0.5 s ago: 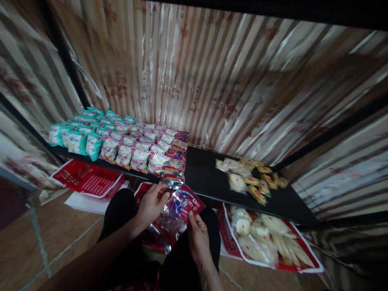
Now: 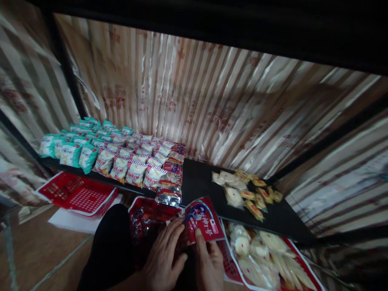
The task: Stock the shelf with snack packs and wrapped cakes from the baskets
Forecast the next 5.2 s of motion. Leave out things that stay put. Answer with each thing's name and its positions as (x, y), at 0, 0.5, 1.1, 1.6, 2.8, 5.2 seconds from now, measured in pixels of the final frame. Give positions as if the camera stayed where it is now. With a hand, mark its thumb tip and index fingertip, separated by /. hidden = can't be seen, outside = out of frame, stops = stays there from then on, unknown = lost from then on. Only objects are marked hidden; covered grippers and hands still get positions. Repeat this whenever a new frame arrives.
red and silver snack pack: (195, 226) (179, 208) (181, 169) (176, 161) (175, 160) (176, 157)
left hand: (180, 255)/(184, 227) (171, 208)/(174, 200) (178, 196)/(185, 183) (181, 185)/(183, 174) (184, 181)/(183, 172) (162, 238)/(161, 234)
right hand: (197, 232)/(193, 228) (191, 211)/(188, 207) (186, 166)/(186, 169) (181, 159)/(181, 160) (183, 151)/(183, 151) unknown

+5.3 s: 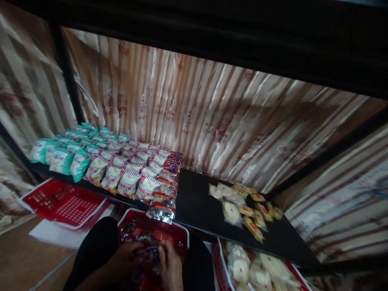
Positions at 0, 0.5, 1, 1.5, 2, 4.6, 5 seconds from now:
red and silver snack pack: (149, 252) (166, 248) (178, 240) (173, 191) (166, 185) stops
left hand: (147, 259)/(147, 255) (157, 257)/(155, 253) (170, 235)/(168, 234) (155, 224)/(162, 206) (153, 216)/(160, 201) (143, 260)/(143, 259) (141, 241)/(139, 250)
right hand: (161, 246)/(157, 246) (186, 231)/(182, 230) (186, 238)/(193, 227) (177, 187)/(184, 180) (170, 181)/(176, 174) (152, 248)/(149, 250) (155, 253)/(154, 254)

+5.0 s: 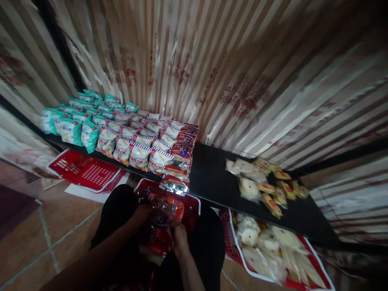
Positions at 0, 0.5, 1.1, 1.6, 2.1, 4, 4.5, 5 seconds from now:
red and silver snack pack: (162, 215) (167, 223) (195, 212) (188, 178) (181, 160) stops
left hand: (156, 208)/(155, 214) (160, 212)/(164, 211) (175, 223)/(176, 212) (173, 192)/(171, 181) (168, 177)/(168, 171) unknown
right hand: (170, 218)/(169, 218) (177, 232)/(175, 231) (204, 215)/(199, 212) (198, 174)/(195, 175) (190, 156)/(194, 153) (157, 217)/(157, 215) stops

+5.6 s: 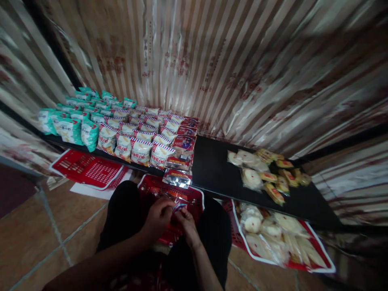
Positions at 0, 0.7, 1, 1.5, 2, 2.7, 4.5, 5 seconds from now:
red and silver snack pack: (176, 213) (193, 204) (208, 204) (205, 193) (208, 171) (189, 131) stops
left hand: (170, 209)/(176, 209) (176, 211)/(179, 201) (195, 224)/(194, 197) (203, 203)/(209, 200) (192, 178)/(193, 163) (199, 155)/(198, 140) (179, 231)/(188, 227) (171, 226)/(171, 221)
right hand: (175, 211)/(175, 210) (205, 216)/(202, 216) (217, 216)/(215, 215) (222, 208)/(219, 199) (217, 169)/(212, 168) (197, 128)/(199, 127) (188, 203)/(186, 200) unknown

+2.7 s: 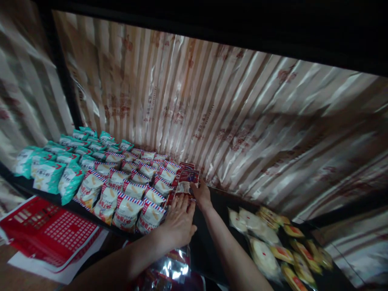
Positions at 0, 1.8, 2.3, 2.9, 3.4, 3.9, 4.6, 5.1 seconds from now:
red and silver snack pack: hidden hidden hidden outside outside outside (213, 257) (194, 188)
left hand: (197, 227)/(194, 202) outside outside outside outside outside/(167, 267) (196, 265)/(196, 247) (193, 221)/(195, 204)
right hand: (192, 183)/(194, 180) outside unknown

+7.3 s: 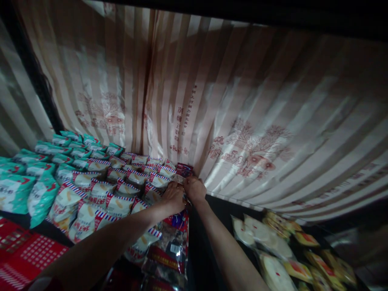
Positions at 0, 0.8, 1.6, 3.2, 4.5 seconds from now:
left hand: (183, 201)/(184, 191) (187, 191)/(185, 186) (191, 194)/(189, 187) outside unknown
right hand: (187, 181)/(185, 183) (185, 177)/(183, 178) (196, 187)/(192, 185) outside unknown

